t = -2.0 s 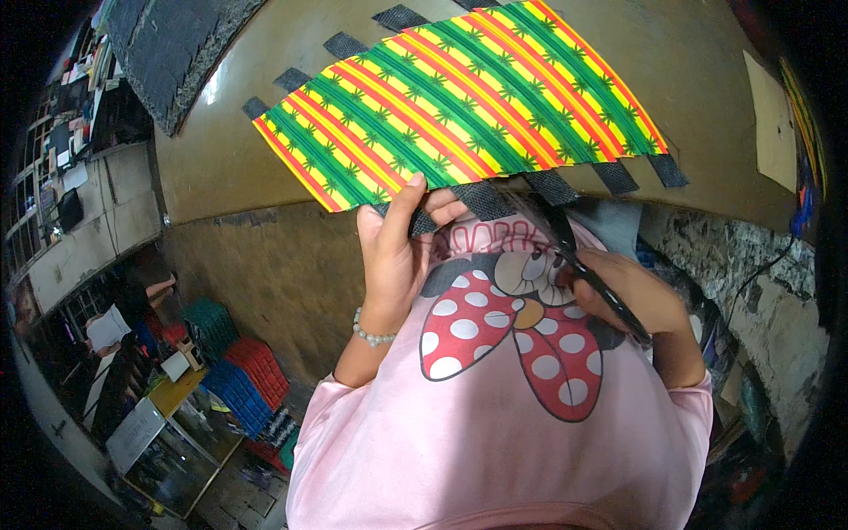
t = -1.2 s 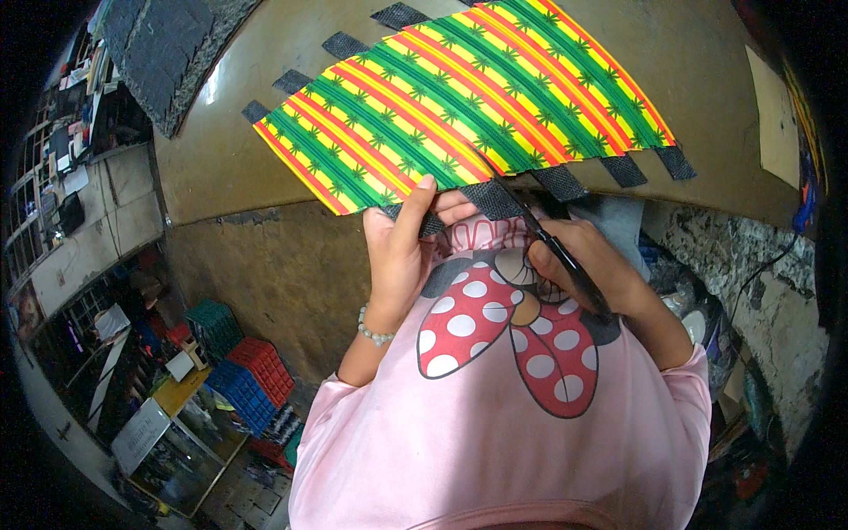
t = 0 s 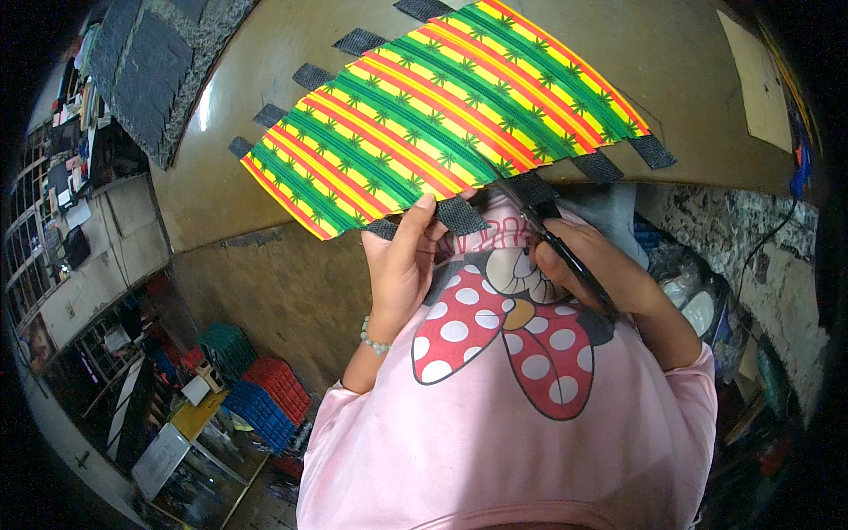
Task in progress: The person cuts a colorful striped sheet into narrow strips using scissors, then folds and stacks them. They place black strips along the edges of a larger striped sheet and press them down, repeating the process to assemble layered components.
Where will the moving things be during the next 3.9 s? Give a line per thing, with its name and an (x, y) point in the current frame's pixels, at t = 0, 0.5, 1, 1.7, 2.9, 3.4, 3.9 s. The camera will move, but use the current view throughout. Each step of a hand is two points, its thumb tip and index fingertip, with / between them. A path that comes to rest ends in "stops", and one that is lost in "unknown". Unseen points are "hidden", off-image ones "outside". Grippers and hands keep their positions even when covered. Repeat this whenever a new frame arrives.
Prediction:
large black scissors: (549, 238) (544, 230) (540, 234) (538, 248) (580, 251) (565, 241) (560, 244)
left hand: (415, 198)/(412, 168) (422, 196)/(423, 163) (418, 212)/(418, 165) (462, 192)/(466, 184) (442, 193)/(444, 169) (445, 194)/(449, 172) (441, 197)/(441, 172)
right hand: (526, 256)/(542, 247) (521, 243)/(541, 254) (514, 240)/(539, 261) (510, 264)/(521, 245) (565, 280)/(566, 264) (545, 260)/(548, 238) (537, 251)/(563, 272)

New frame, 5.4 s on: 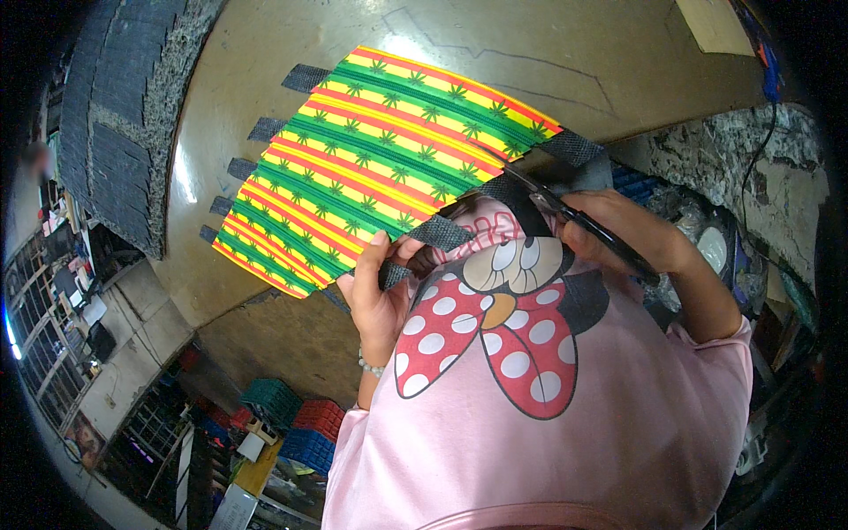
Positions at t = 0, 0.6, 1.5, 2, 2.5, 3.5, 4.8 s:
striped leaf-print sheet with black tabs: (368, 162) (365, 162) (364, 159) (357, 163) (367, 178) (412, 190) (399, 174)
large black scissors: (572, 215) (566, 209) (673, 235) (695, 54) stops
left hand: (368, 240)/(367, 215) (363, 241)/(361, 214) (316, 252)/(365, 211) (358, 240)/(399, 229) (317, 194)/(335, 152) (453, 101)/(432, 80) (543, 172)/(475, 108)
right hand: (556, 233)/(565, 233) (541, 229)/(570, 237) (656, 259)/(645, 227) (531, 111)/(537, 86) (408, 63)/(401, 31) (459, 83)/(460, 68) (566, 179)/(567, 150)

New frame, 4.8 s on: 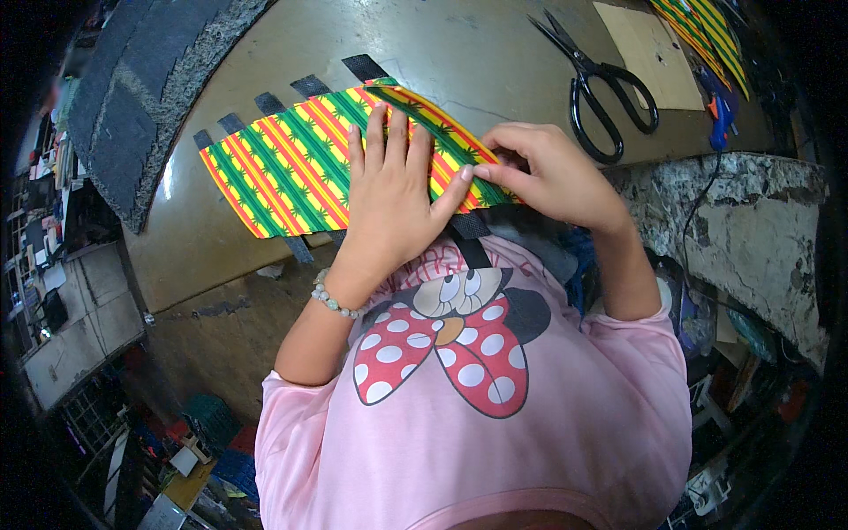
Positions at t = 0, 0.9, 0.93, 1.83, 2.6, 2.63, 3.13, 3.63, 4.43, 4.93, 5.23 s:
striped leaf-print sheet with black tabs: (347, 162) (346, 162) (347, 164) (354, 169) (340, 167) (337, 167) (320, 158) (322, 161) (339, 177) stops
striped strip with black backing: (444, 122) (480, 45) stops
striped strip with black backing: hidden hidden hidden hidden (443, 147) (443, 148) (489, 235) (460, 208) (489, 15) stops
left hand: (464, 176)/(418, 122) (348, 114)/(337, 91) (351, 112)/(338, 89) (373, 98)/(364, 89) (388, 122)/(365, 90) (392, 129)/(367, 94) (420, 148)/(392, 98) (464, 179)/(425, 113) (339, 106)/(324, 71) (361, 98)/(363, 66) (348, 100)/(344, 65)
right hand: (482, 178)/(486, 160) (372, 82)/(381, 53) (370, 85)/(378, 58) (385, 87)/(405, 82) (425, 128)/(419, 94) (423, 122)/(420, 94) (488, 219)/(473, 180) (488, 236)/(482, 219) (365, 103)/(369, 87) (375, 175)/(366, 157) (391, 164)/(380, 110)

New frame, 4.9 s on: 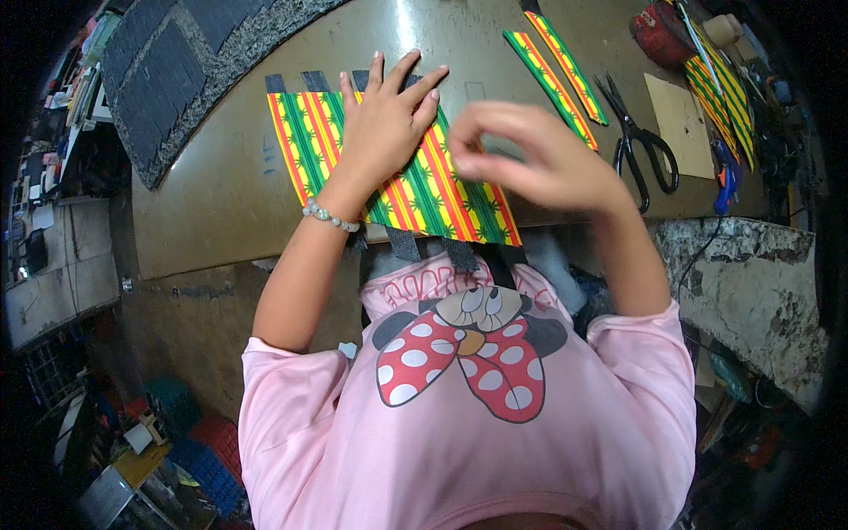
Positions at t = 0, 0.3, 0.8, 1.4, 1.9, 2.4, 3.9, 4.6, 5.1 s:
striped leaf-print sheet with black tabs: (391, 172) (393, 170) (378, 155) (380, 155) (377, 153) (372, 150) (377, 155) (373, 146) (373, 147)
striped strip with black backing: hidden (480, 167) (472, 140) (544, 312) (548, 214) (563, 95) (557, 81) stops
striped strip with black backing: hidden hidden hidden hidden hidden hidden (431, 127) (484, 150) (576, 52)
left hand: (434, 99)/(442, 70) (421, 96)/(428, 63) (478, 192)/(461, 153) (499, 217)/(472, 143) unknown
right hand: (467, 171)/(460, 152) (461, 167)/(456, 115) (490, 187)/(493, 166) (542, 258)/(529, 245) (504, 271)/(505, 247) (552, 92)/(568, 62) (438, 150)/(439, 131) (499, 214)/(494, 198) (561, 76)/(580, 55)

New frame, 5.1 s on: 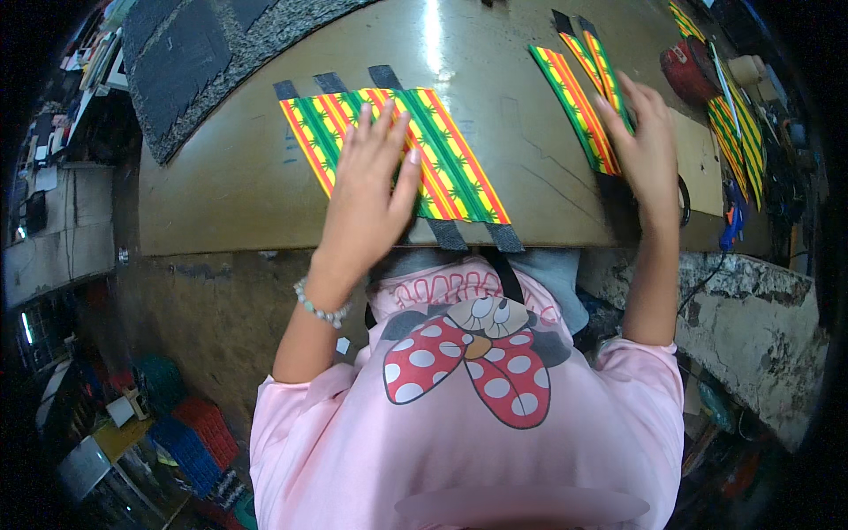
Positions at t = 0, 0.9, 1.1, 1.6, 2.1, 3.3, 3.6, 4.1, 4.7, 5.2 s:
striped leaf-print sheet with black tabs: (398, 155) (394, 158) (395, 157) (394, 158) (391, 157) (372, 155) (379, 150) (405, 172) stops
striped strip with black backing: hidden hidden hidden hidden hidden (484, 205) (618, 134) (593, 95) stops
left hand: (421, 159)/(408, 115) (411, 140)/(399, 99) (409, 142)/(397, 99) (412, 138)/(402, 95) (414, 140)/(401, 98) (452, 168)/(419, 94) (420, 169)/(389, 119) (416, 166)/(392, 122) (416, 166)/(395, 116) (431, 176)/(390, 111)
right hand: (590, 102)/(611, 83) (413, 96)/(419, 90) (414, 98)/(418, 90) (416, 92)/(421, 86) (416, 104)/(420, 95) (486, 224)/(485, 205) (603, 134)/(595, 103) (416, 120)/(426, 98) (405, 113)/(418, 100) (442, 179)/(439, 152)

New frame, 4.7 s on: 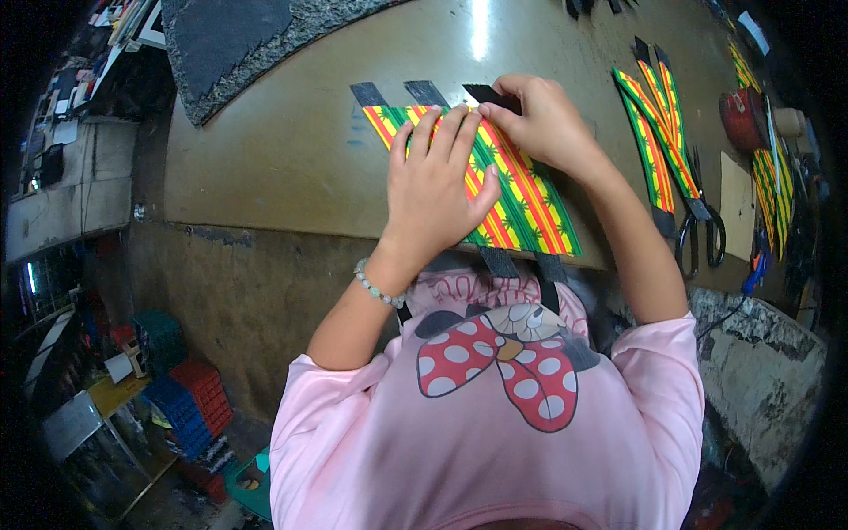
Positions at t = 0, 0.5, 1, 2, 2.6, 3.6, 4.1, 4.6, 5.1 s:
striped leaf-print sheet with black tabs: (477, 179) (474, 175) (475, 172) (468, 171) (475, 173) (472, 175) (471, 177) (442, 157) (458, 169)
striped strip with black backing: hidden (514, 179) (523, 161) (668, 124) (668, 124) (668, 124) (668, 124) (668, 124) hidden
striped strip with black backing: hidden hidden hidden hidden hidden (505, 165) (505, 165) (536, 224) (672, 128)
left hand: (488, 169)/(474, 114) (499, 181)/(469, 108) (525, 209)/(487, 134) (451, 147)/(438, 114) (458, 148)/(452, 114) (476, 174)/(446, 111) (481, 182)/(441, 118) (503, 224)/(473, 148) (438, 177)/(406, 117)
right hand: (483, 112)/(494, 101) (516, 189)/(514, 160) (544, 217)/(552, 198) (475, 111)/(475, 90) (466, 107)/(473, 103) (464, 136)/(462, 116) (520, 199)/(509, 176) (540, 242)/(528, 224) (672, 138)/(687, 113)

